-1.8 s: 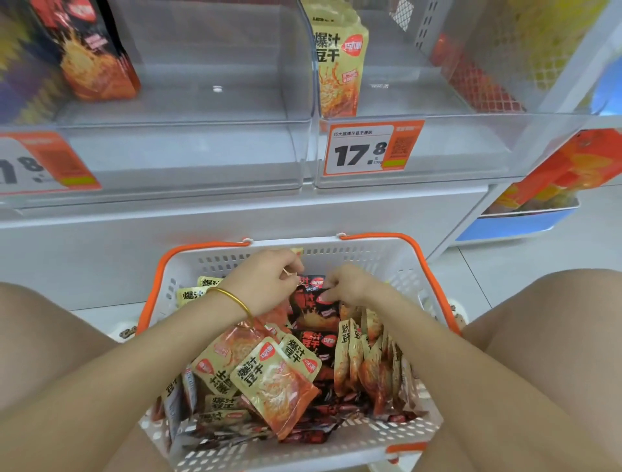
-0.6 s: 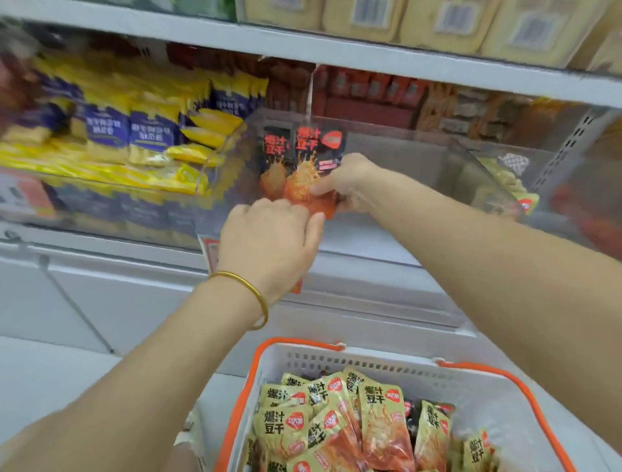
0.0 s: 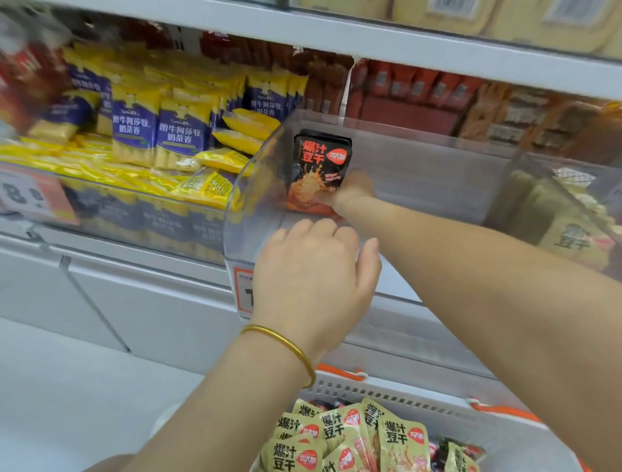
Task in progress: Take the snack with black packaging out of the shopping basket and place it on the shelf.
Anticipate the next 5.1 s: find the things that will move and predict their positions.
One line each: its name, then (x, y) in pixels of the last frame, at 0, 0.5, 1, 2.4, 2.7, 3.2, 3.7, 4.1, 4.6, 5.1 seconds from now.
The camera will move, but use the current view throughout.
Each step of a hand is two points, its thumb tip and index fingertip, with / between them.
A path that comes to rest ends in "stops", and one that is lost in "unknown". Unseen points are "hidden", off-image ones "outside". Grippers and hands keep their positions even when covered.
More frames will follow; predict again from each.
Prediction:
black snack packet: hidden hidden hidden outside (495, 416) (336, 190) (315, 179) stops
left hand: (365, 239)/(340, 267) (363, 238)/(352, 244) (440, 461)/(422, 450) (463, 463)/(452, 452) (479, 370)/(477, 382) (362, 243)/(330, 237) (348, 249)/(330, 238) (354, 240)/(337, 233) (514, 462)/(491, 441) (482, 467)/(474, 460)
right hand: (317, 192)/(336, 185) (332, 191)/(355, 189) (436, 463)/(445, 467) (484, 447)/(493, 451) outside/(514, 457) (330, 222)/(344, 204) (319, 198)/(329, 195) (319, 206)/(335, 211) outside outside

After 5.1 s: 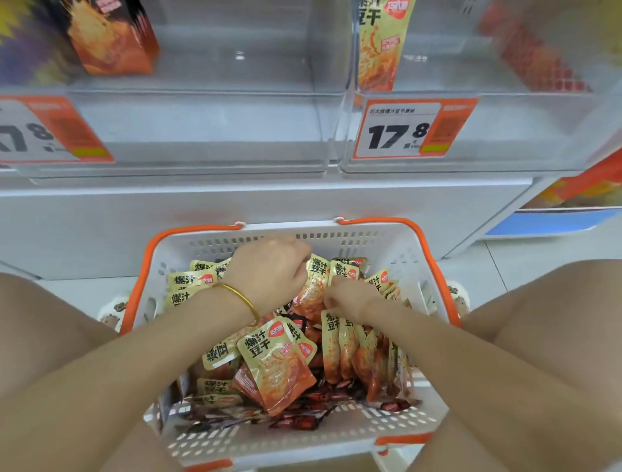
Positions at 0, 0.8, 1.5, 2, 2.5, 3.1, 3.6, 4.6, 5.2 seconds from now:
yellow snack packet: (343, 277) (369, 229) (376, 58) (375, 56) (383, 29) stops
yellow snack packet: hidden hidden hidden hidden hidden (389, 295) (354, 278) (383, 59) (378, 56)
left hand: (305, 249)/(308, 250) (361, 183)/(361, 186) (368, 68)/outside (367, 73)/outside (365, 197)/(375, 172) (336, 265)/(342, 259) (351, 267)/(348, 259) (377, 80)/outside (369, 78)/outside
right hand: (330, 308)/(333, 307) (378, 233)/(368, 216) (371, 70)/(387, 64) (370, 77)/(386, 76) (410, 151)/(441, 134) (405, 288)/(395, 292) (359, 241)/(368, 235) (370, 81)/(384, 69) (370, 77)/(385, 71)

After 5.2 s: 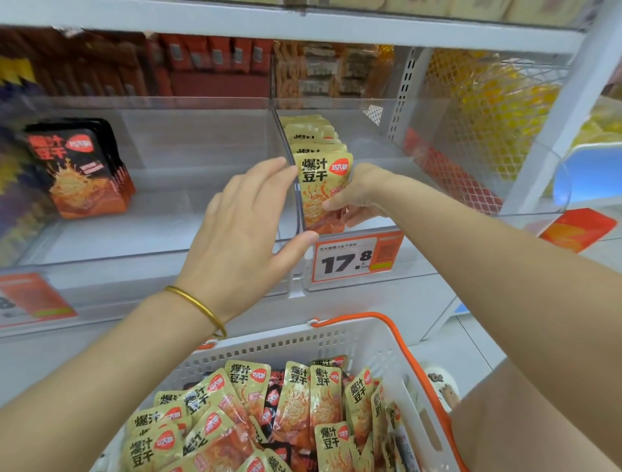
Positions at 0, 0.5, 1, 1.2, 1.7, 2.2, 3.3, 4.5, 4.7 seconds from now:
yellow snack packet: (359, 401) (359, 401) (358, 408) (337, 402) (348, 304) (332, 188) (326, 196) stops
yellow snack packet: hidden hidden hidden hidden hidden hidden hidden (332, 372) (354, 333)
left hand: (314, 230)/(291, 168) (314, 399)/(315, 384) (308, 389)/(317, 374) (317, 389)/(314, 361) (320, 259)/(315, 249) (324, 241)/(305, 166) (323, 304)/(325, 275) (325, 366)/(323, 358) (336, 320)/(340, 313)
right hand: (319, 206)/(332, 199) (356, 364)/(360, 366) (367, 377)/(356, 378) (332, 370)/(335, 365) (358, 298)/(340, 272) (330, 209)/(330, 186) (354, 238)/(383, 229) (347, 341)/(353, 328) (357, 338)/(349, 324)

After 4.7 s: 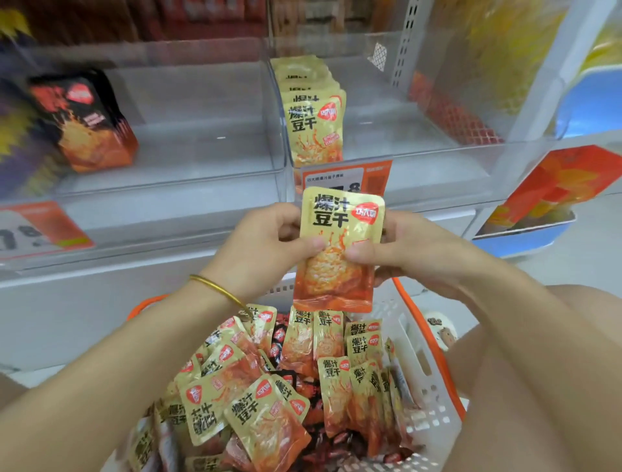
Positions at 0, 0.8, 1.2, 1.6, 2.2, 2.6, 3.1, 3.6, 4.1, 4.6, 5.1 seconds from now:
yellow snack packet: (337, 250) (322, 142) (321, 141) (317, 134) (317, 134) (317, 134) (317, 134) hidden hidden hidden hidden
yellow snack packet: (336, 392) (336, 392) (336, 392) (336, 392) (337, 391) (318, 342) (351, 178) (322, 134) stops
yellow snack packet: hidden hidden hidden hidden hidden hidden hidden hidden hidden (396, 370) (376, 332)
left hand: (324, 243)/(327, 236) (312, 179)/(293, 98) (313, 178)/(293, 95) (302, 189)/(294, 140) (307, 321)/(312, 310) (314, 336)/(311, 312) (329, 179)/(325, 172) (318, 174)/(293, 101) (315, 169)/(294, 111) (314, 319)/(319, 310) (319, 323)/(320, 306)
right hand: (342, 257)/(335, 247) (315, 165)/(335, 149) (315, 159)/(329, 147) (345, 121)/(382, 104) (340, 376)/(326, 354) (321, 334)/(332, 318) (363, 187)/(352, 174) (333, 140)/(347, 119) (330, 134)/(358, 115) (362, 312)/(359, 313) (369, 299)/(365, 301)

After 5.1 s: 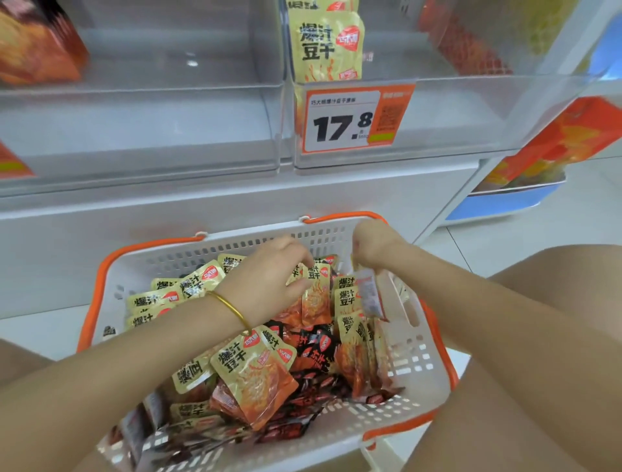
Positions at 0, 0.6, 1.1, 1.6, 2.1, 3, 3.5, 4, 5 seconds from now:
yellow snack packet: (369, 287) (307, 260) outside (325, 62) (330, 60) (330, 60) (330, 60) hidden hidden
yellow snack packet: hidden hidden hidden hidden hidden (337, 270) (318, 188) (346, 35) (332, 74)
left hand: (313, 277)/(313, 260) (297, 261)/(304, 240) (302, 37)/outside (326, 111)/outside (303, 156)/(314, 117) (289, 259)/(294, 246) (313, 176)/(319, 169) (316, 37)/outside (274, 266)/(284, 265)
right hand: (363, 254)/(357, 256) (322, 231)/(328, 237) outside (325, 83)/(340, 30) (379, 1)/outside (346, 251)/(341, 261) (344, 181)/(338, 150) (358, 65)/(374, 29) (312, 316)/(314, 267)

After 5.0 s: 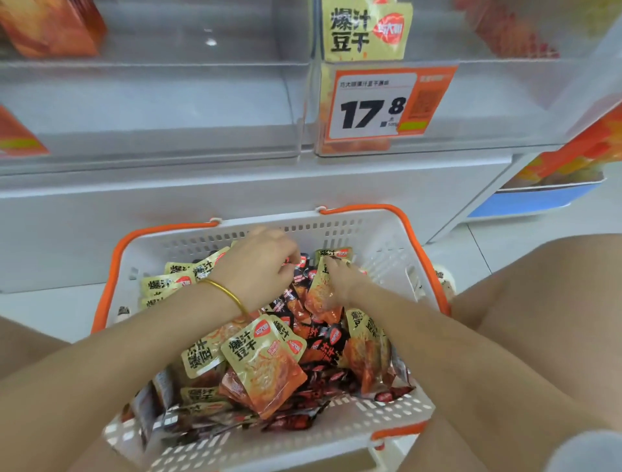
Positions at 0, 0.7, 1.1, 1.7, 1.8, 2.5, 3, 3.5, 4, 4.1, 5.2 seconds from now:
yellow snack packet: (326, 289) (318, 246) outside (379, 39) (375, 41) (369, 50) stops
yellow snack packet: hidden (358, 292) (358, 292) (358, 292) (358, 292) (358, 292) (349, 299) (339, 257) outside outside (389, 38)
left hand: (289, 257)/(298, 257) (323, 227)/(311, 220) outside outside outside (288, 258)/(300, 254) (293, 256)/(303, 249) (328, 231)/(323, 231) outside outside (293, 126)/(297, 107)
right hand: (323, 308)/(327, 258) (326, 223)/(330, 210) outside (374, 67)/(390, 47) (374, 66)/(389, 47) (355, 276)/(354, 278) (352, 275)/(346, 280) (343, 211)/(352, 199) outside outside (405, 74)/(404, 64)

